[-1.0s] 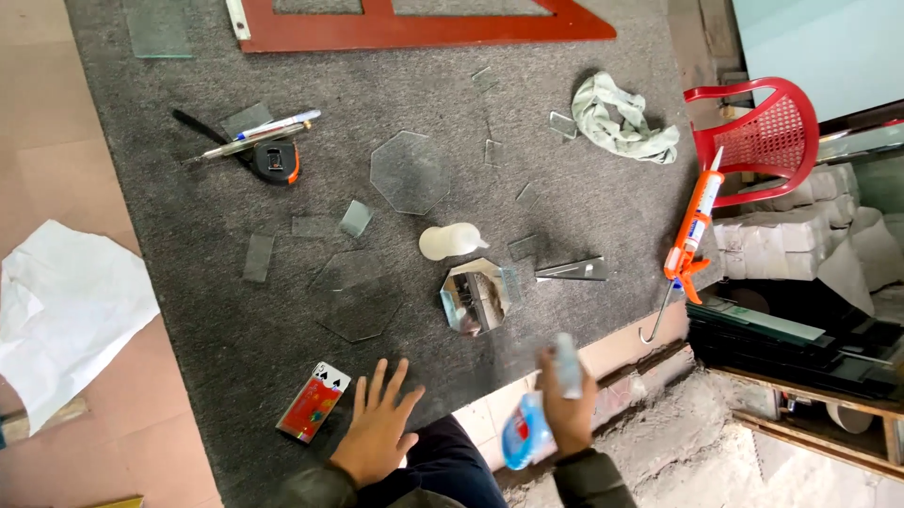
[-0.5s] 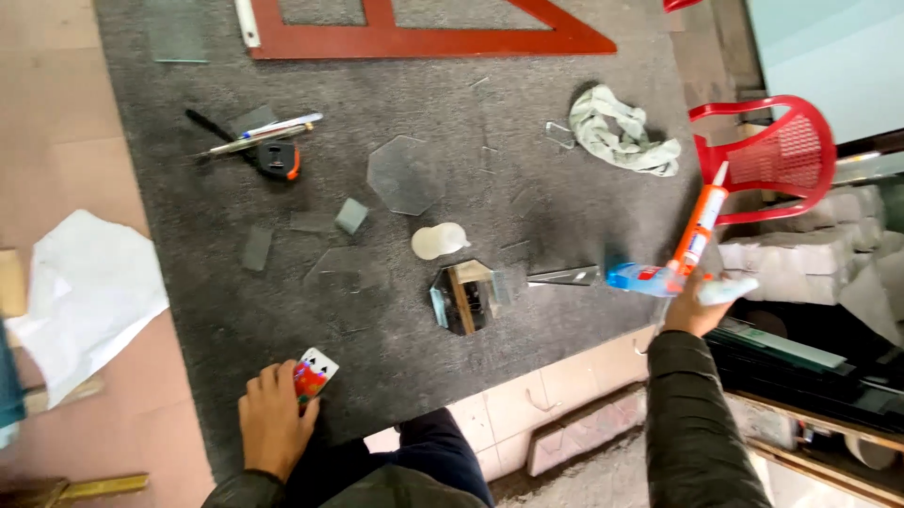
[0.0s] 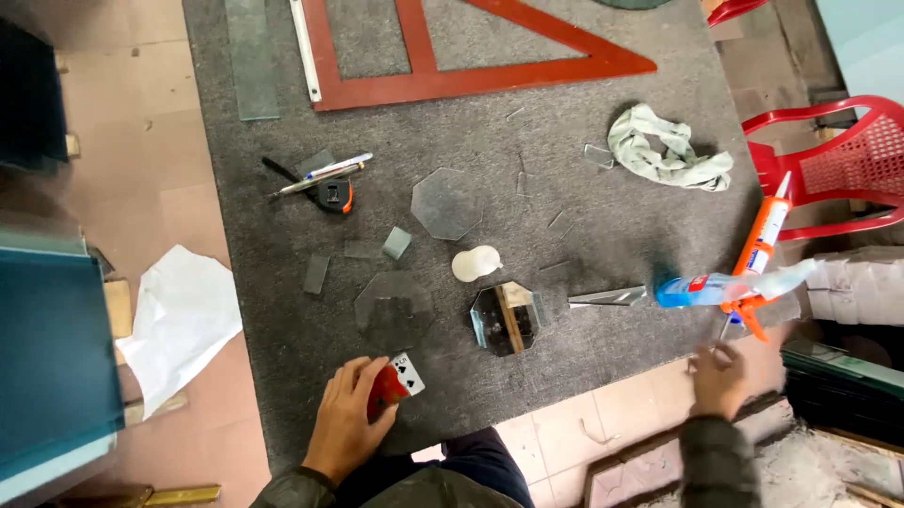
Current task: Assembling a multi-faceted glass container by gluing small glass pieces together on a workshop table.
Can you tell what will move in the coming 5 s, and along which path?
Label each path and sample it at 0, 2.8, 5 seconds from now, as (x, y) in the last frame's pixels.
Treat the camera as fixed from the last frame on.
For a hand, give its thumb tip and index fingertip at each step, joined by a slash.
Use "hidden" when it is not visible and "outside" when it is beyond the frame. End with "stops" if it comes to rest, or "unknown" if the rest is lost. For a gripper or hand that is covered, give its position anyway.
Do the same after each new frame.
red playing card box: (386, 387) (399, 474) hidden
left hand: (395, 405)/(387, 359) (378, 487)/(419, 436) unknown
right hand: (689, 341)/(699, 338) (463, 487)/(454, 477) unknown

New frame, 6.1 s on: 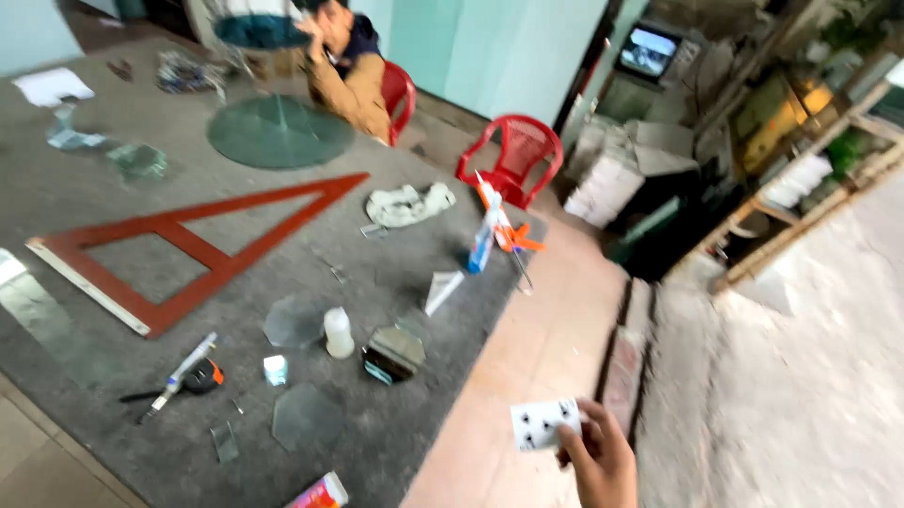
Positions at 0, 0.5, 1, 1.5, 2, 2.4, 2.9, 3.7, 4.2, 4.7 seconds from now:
five of spades playing card: (545, 423) (492, 420) (510, 431) (528, 439) (539, 459) (535, 479) (529, 492) (520, 499) (489, 482) (425, 480)
right hand: (564, 428)/(574, 409) (510, 410)/(510, 392) (528, 436)/(528, 448) (525, 464)/(537, 475) (550, 498)/(525, 436) (537, 485)/(529, 478) (547, 480)/(537, 485) (530, 471)/(534, 499) (498, 487)/outside (433, 487)/outside

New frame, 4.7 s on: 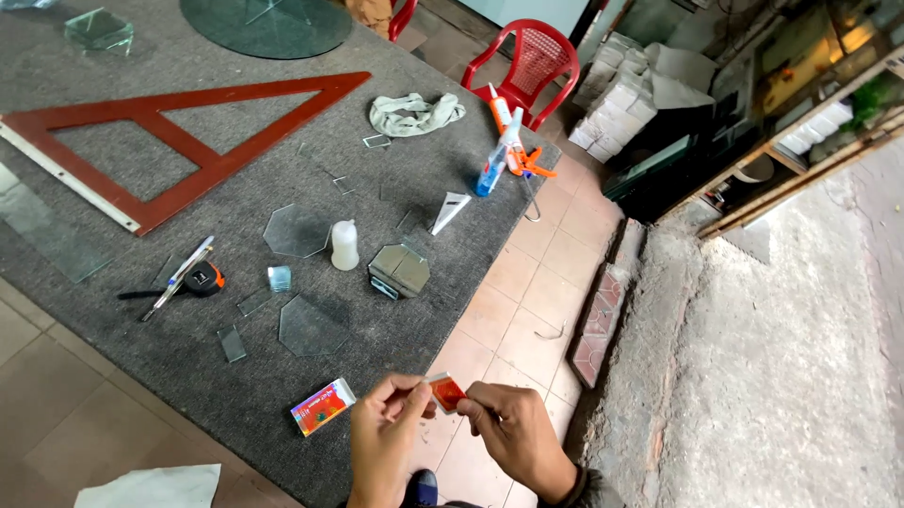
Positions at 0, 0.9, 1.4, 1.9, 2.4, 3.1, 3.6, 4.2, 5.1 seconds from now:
five of spades playing card: (446, 392) (396, 244) (393, 258) (395, 262) (386, 259) (383, 261) (387, 270) (394, 274) (409, 270)
left hand: (430, 387)/(434, 383) (387, 287)/(379, 286) (384, 277)/(369, 280) (384, 276)/(372, 282) (385, 276)/(372, 277) (382, 269)/(372, 271) (383, 271)/(372, 271) (385, 276)/(373, 273) (384, 280)/(368, 274)
right hand: (459, 398)/(468, 419) (394, 246)/(391, 246) (389, 261)/(379, 257) (388, 263)/(380, 258) (379, 261)/(372, 257) (381, 261)/(370, 260) (389, 270)/(383, 268) (398, 276)/(392, 275) (409, 270)/(405, 273)

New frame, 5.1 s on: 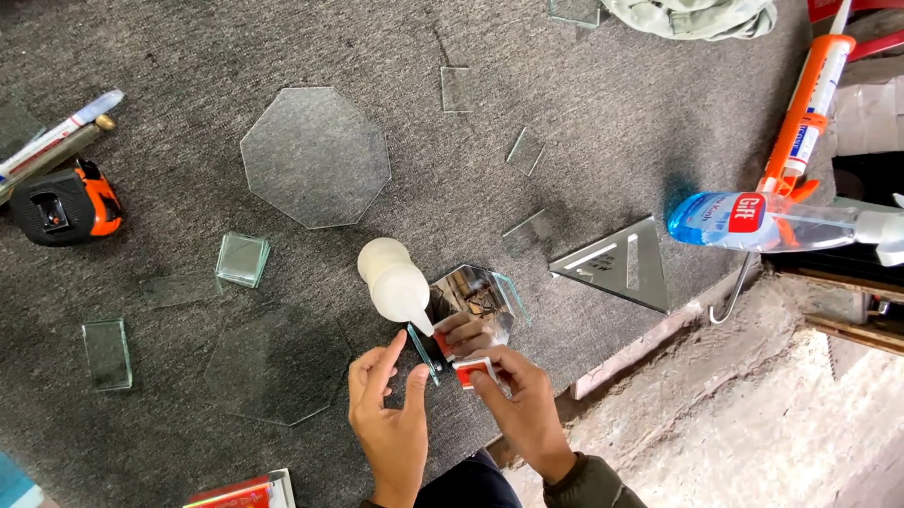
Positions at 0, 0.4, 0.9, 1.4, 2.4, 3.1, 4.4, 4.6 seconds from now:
five of spades playing card: (473, 371) (473, 366) (471, 364) (458, 376) (384, 371) (390, 348) stops
left hand: (423, 365)/(402, 336) (426, 364)/(399, 332) (426, 363)/(392, 330) (432, 417)/(413, 392) (390, 359)/(395, 347) (396, 342)/(400, 331) stops
right hand: (473, 372)/(465, 369) (473, 366)/(464, 358) (471, 365)/(462, 353) (462, 380)/(471, 370) (435, 368)/(432, 332) (427, 362)/(429, 344) (417, 355)/(419, 340) (417, 357)/(418, 341)

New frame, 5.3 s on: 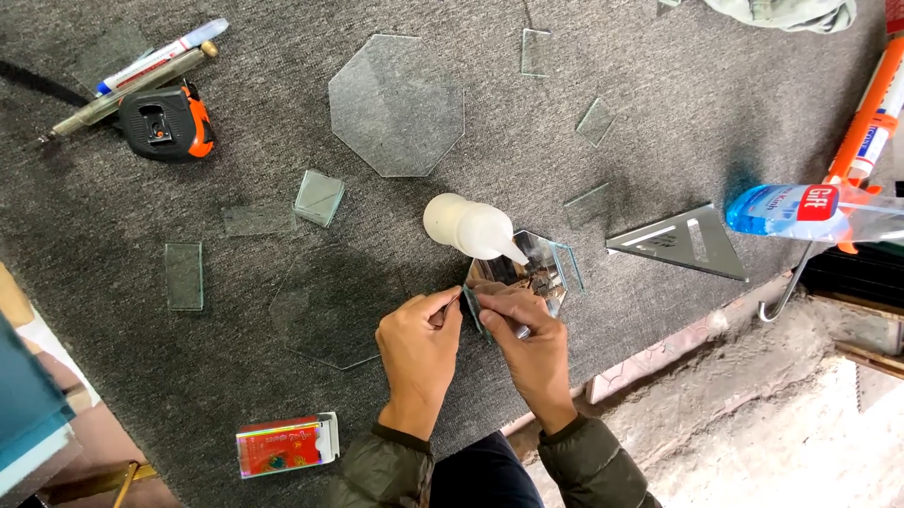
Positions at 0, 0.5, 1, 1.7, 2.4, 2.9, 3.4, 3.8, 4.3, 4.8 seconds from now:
five of spades playing card: (448, 306) (448, 307) (455, 318) (471, 362) (456, 330) (461, 335) (476, 362) (478, 422) (537, 454) hidden
left hand: (451, 303)/(461, 288) (451, 304)/(459, 288) (460, 314)/(464, 302) (477, 359)/(487, 346) (460, 323)/(462, 309) (463, 331)/(471, 315) (480, 362)/(491, 350) (478, 417)/(491, 399) (538, 460)/(542, 436) (502, 364)/(462, 308)
right hand: (476, 310)/(477, 296) (476, 310)/(478, 295) (482, 312)/(477, 298) (482, 311)/(475, 300) (480, 313)/(475, 300) (481, 312)/(475, 301) (481, 312)/(476, 302) (487, 314)/(481, 298) (535, 467)/(530, 459) (557, 371)/(549, 353)

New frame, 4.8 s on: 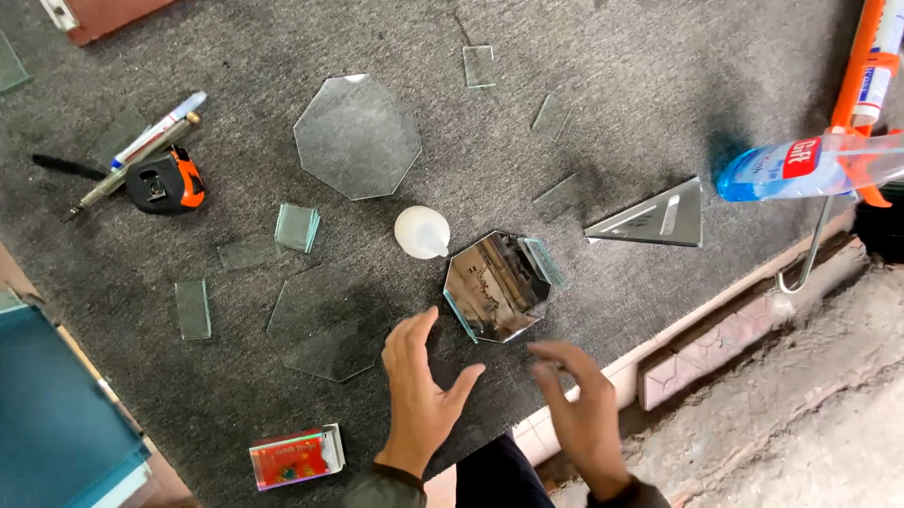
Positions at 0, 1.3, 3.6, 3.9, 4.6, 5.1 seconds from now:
small rectangular glass piece: hidden hidden outside (483, 299) (452, 291) (451, 294)
left hand: (480, 367)/(437, 316) (471, 342)/(445, 293) (226, 410)/(165, 431) (215, 413)/(158, 432) (221, 407)/(163, 430) (220, 405)/(162, 427)
right hand: (539, 369)/(531, 353) (454, 316)/(456, 308) (581, 18)/(563, 23) (491, 296)/(481, 295) (466, 286)/(431, 277) (469, 282)/(428, 272)

